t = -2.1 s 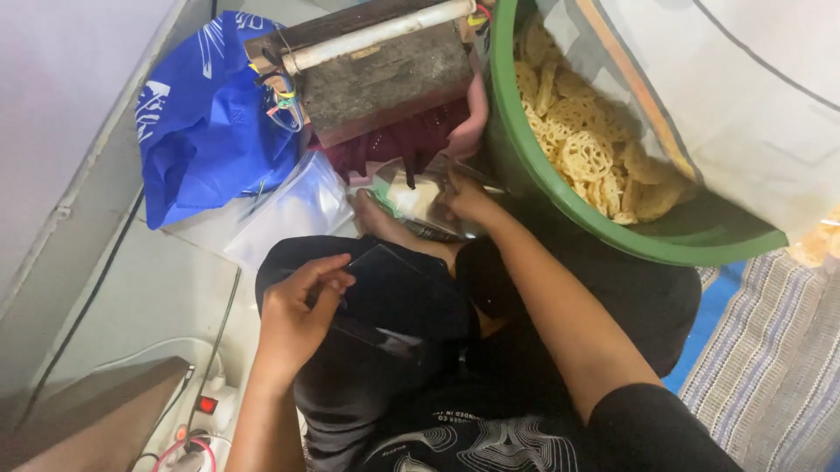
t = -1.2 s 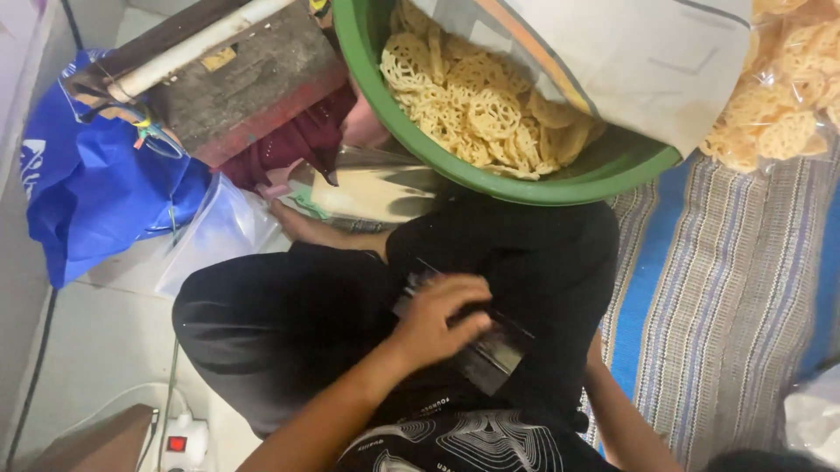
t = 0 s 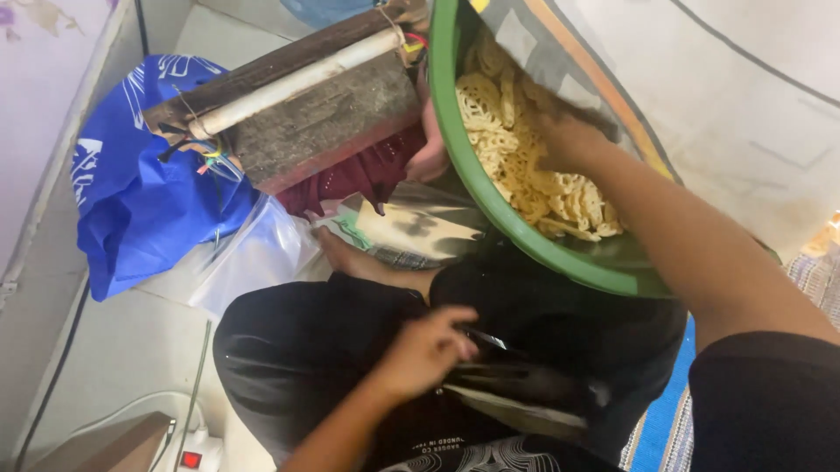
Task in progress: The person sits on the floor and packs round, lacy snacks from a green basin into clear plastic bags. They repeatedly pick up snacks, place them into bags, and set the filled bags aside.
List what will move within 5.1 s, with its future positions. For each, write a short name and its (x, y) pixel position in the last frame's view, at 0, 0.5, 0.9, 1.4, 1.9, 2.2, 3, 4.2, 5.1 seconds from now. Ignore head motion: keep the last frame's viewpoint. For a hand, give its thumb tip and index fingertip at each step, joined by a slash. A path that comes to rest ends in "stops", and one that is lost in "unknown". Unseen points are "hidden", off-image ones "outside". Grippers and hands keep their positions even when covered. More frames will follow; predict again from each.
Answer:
clear plastic bag: (512, 383) (428, 234) (419, 227) (397, 249) (402, 268) (392, 264) (412, 238) (406, 221) (414, 275)
round lacy cracker: hidden (537, 139) (532, 161) (521, 172) (405, 245) (389, 245) (410, 264) (404, 255) (404, 289)
small lacy cracker piece: hidden hidden hidden hidden hidden hidden hidden (522, 129) (414, 272)
left hand: (458, 345)/(475, 319) (380, 230)/(399, 205) (373, 223)/(367, 185) (367, 231)/(383, 240) (393, 255)/(395, 231) (399, 255)/(397, 220) (407, 269)/(407, 243) (398, 254)/(395, 230) (406, 290)/(407, 249)
right hand: (536, 167)/(533, 116) (538, 141)/(520, 101) (554, 166)/(537, 155) (537, 163)/(557, 139) (418, 254)/(424, 238) (405, 271)/(396, 243) (515, 181)/(511, 145) (536, 132)/(533, 131) (427, 254)/(416, 241)

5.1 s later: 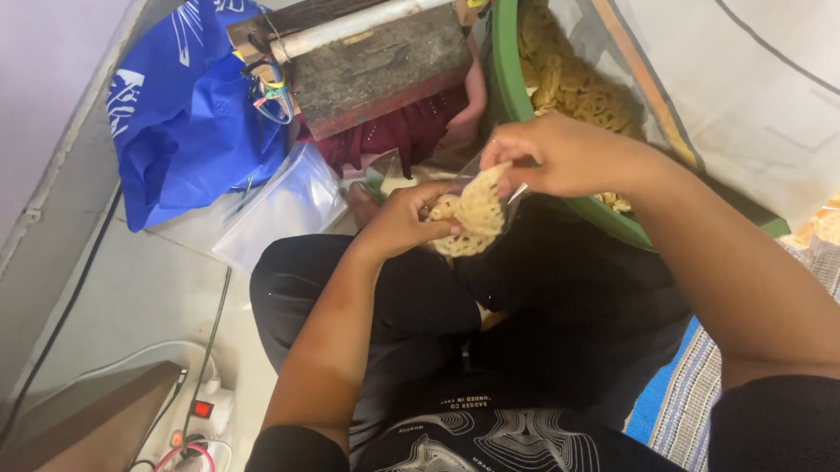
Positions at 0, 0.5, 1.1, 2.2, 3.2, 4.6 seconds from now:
clear plastic bag: (466, 216) (466, 192) (457, 177) (441, 163) (463, 292) (508, 388)
round lacy cracker: (455, 229) (451, 225) (454, 216) (443, 203) (461, 299) (503, 420)
small lacy cracker piece: (483, 201) (453, 196) (452, 184) (437, 160) hidden (500, 393)
large round lacy cracker: hidden hidden hidden hidden (537, 240) (533, 359)
left hand: (459, 230)/(460, 192) (453, 222)/(454, 196) (441, 191)/(447, 171) (414, 172)/(431, 151) (475, 296)/(474, 232) (515, 419)/(514, 353)
right hand: (499, 182)/(487, 171) (574, 47)/(562, 54) (576, 142)/(578, 136) (528, 97)/(534, 104) (571, 218)/(543, 186) (552, 328)/(531, 310)

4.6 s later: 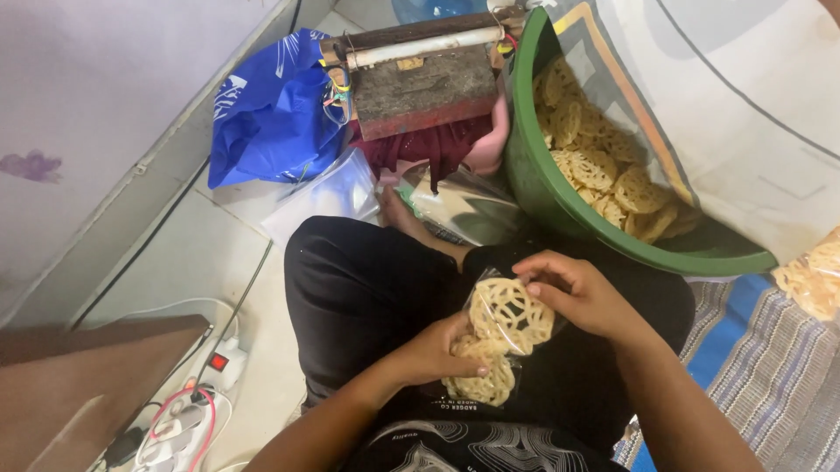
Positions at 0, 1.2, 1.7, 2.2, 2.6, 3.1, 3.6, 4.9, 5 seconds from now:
clear plastic bag: (488, 347) (472, 309) (491, 312) (487, 317) (487, 334) (480, 329) (484, 292) (466, 177) (458, 136)
round lacy cracker: (479, 375) (461, 330) (464, 358) (481, 362) (479, 366) (471, 358) (476, 316) hidden hidden
small lacy cracker piece: (480, 351) (460, 309) (467, 336) hidden hidden hidden hidden hidden hidden
large round lacy cracker: (511, 315) (500, 247) (510, 290) (494, 290) (488, 315) (488, 313) (487, 290) (466, 177) (458, 136)
left hand: (489, 372)/(499, 321) (462, 272)/(486, 251) (472, 315)/(501, 306) (466, 303)/(491, 277) (478, 299)/(490, 268) (494, 307)/(502, 276) (485, 276)/(481, 237) (421, 163)/(425, 163) (414, 121)/(419, 123)
right hand: (529, 289)/(514, 273) (529, 279)/(522, 258) (572, 262)/(564, 259) (540, 287)/(545, 288) (529, 312)/(524, 279) (509, 293)/(511, 294) (523, 265)/(521, 256) (506, 160)/(501, 155) (494, 107)/(493, 112)

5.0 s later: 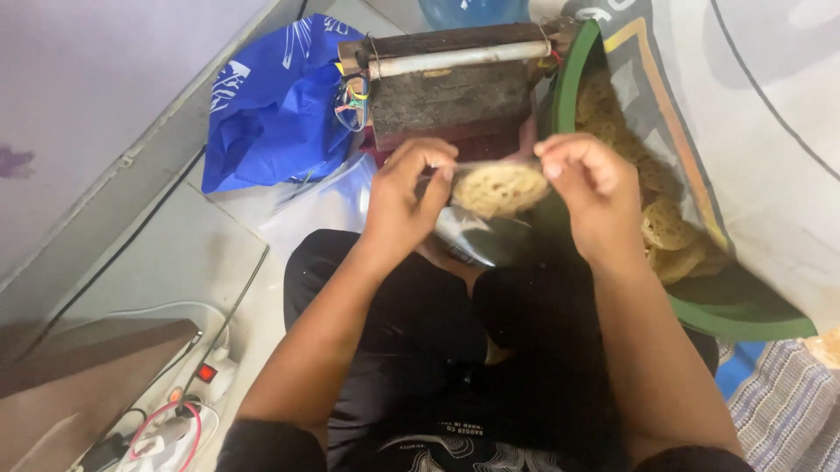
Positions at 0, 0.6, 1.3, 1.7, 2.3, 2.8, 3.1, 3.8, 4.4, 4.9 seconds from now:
clear plastic bag: (499, 187) (464, 130) (466, 137) (502, 242) outside outside hidden hidden hidden hidden
large round lacy cracker: (499, 187) (465, 118) (467, 127) (502, 242) outside outside hidden hidden hidden hidden
clear plastic bag: hidden hidden hidden hidden hidden hidden hidden (503, 230) (487, 301) (495, 301)
left hand: (449, 165)/(455, 168) (416, 81)/(419, 84) (416, 85)/(421, 92) (519, 218)/(517, 217) outside/(625, 400) outside (514, 291)/(518, 252) (470, 240)/(475, 206) (506, 251)/(514, 249) (507, 253)/(510, 243)
right hand: (544, 158)/(542, 163) (505, 71)/(505, 75) (510, 80)/(510, 84) (524, 214)/(517, 200) (539, 445)/(532, 384) (627, 418)/(553, 395) outside (752, 269)/(742, 254) (654, 247)/(668, 222) (635, 179)/(641, 176)

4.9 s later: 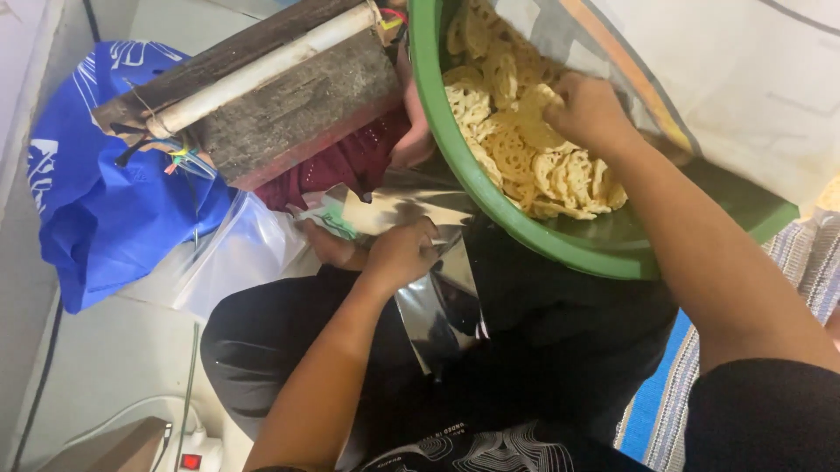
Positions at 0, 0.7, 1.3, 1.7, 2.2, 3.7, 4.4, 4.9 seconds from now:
clear plastic bag: (440, 302) (454, 243) (408, 391) (457, 320) (425, 433) (444, 395) (442, 424) (458, 437)
stack of round lacy crackers: (538, 115) (516, 123) outside (574, 351) (566, 351) (476, 439) (449, 435) outside
left hand: (432, 252)/(433, 237) (402, 210)/(405, 182) (432, 356)/(443, 309) (415, 417)/(400, 348) (385, 445)/(386, 435) (420, 407)/(427, 380) (445, 457)/(392, 351) outside/(476, 416)
right hand: (547, 114)/(555, 104) (535, 120)/(543, 115) outside/(484, 457) (586, 380)/(589, 348) (594, 385)/(597, 341) (535, 439)/(495, 463) (484, 405)/(473, 398) (487, 447)/(482, 450)

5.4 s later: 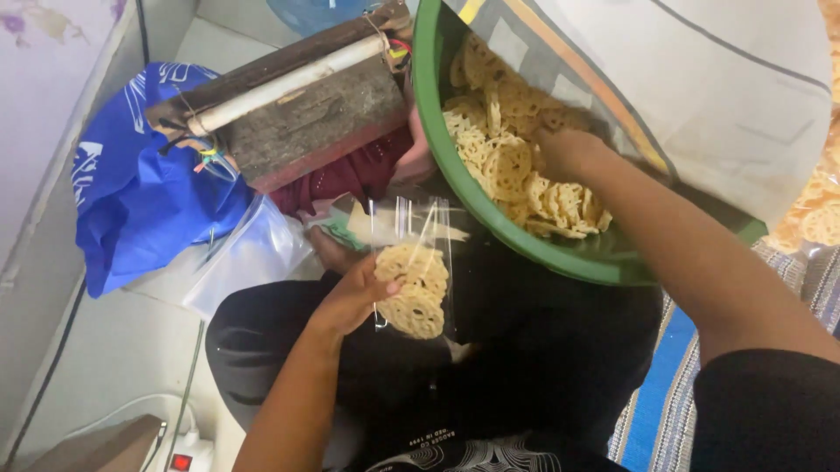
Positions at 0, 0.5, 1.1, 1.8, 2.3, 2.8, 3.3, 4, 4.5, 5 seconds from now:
clear plastic bag: (412, 269) (413, 263) (413, 261) (415, 262) (411, 251) (412, 254) (412, 257) (438, 391) (435, 425) (416, 416)
stack of round lacy crackers: (411, 290) (414, 283) (414, 281) (413, 283) (412, 271) (413, 274) (411, 277) (428, 423) (430, 458) (413, 448)
round lacy cracker: (509, 165) (524, 135) (512, 157) (507, 153) (507, 142) (508, 149) (507, 116) (437, 378) (437, 383) (422, 406)
left hand: (402, 286)/(409, 253) (402, 283)/(411, 248) (396, 276)/(404, 246) (391, 278)/(399, 247) (394, 279)/(396, 240) (397, 286)/(394, 238) (404, 292)/(398, 233) (424, 441)/(424, 359) (431, 456)/(433, 361) (416, 408)/(419, 368)
right hand: (539, 174)/(537, 147) (529, 137)/(525, 104) (521, 166)/(524, 146) (514, 162)/(524, 139) (524, 143)/(524, 139) (509, 197)/(500, 163) (527, 106)/(520, 93) (427, 351)/(425, 334) (448, 366)/(454, 349) (457, 387)/(454, 384)

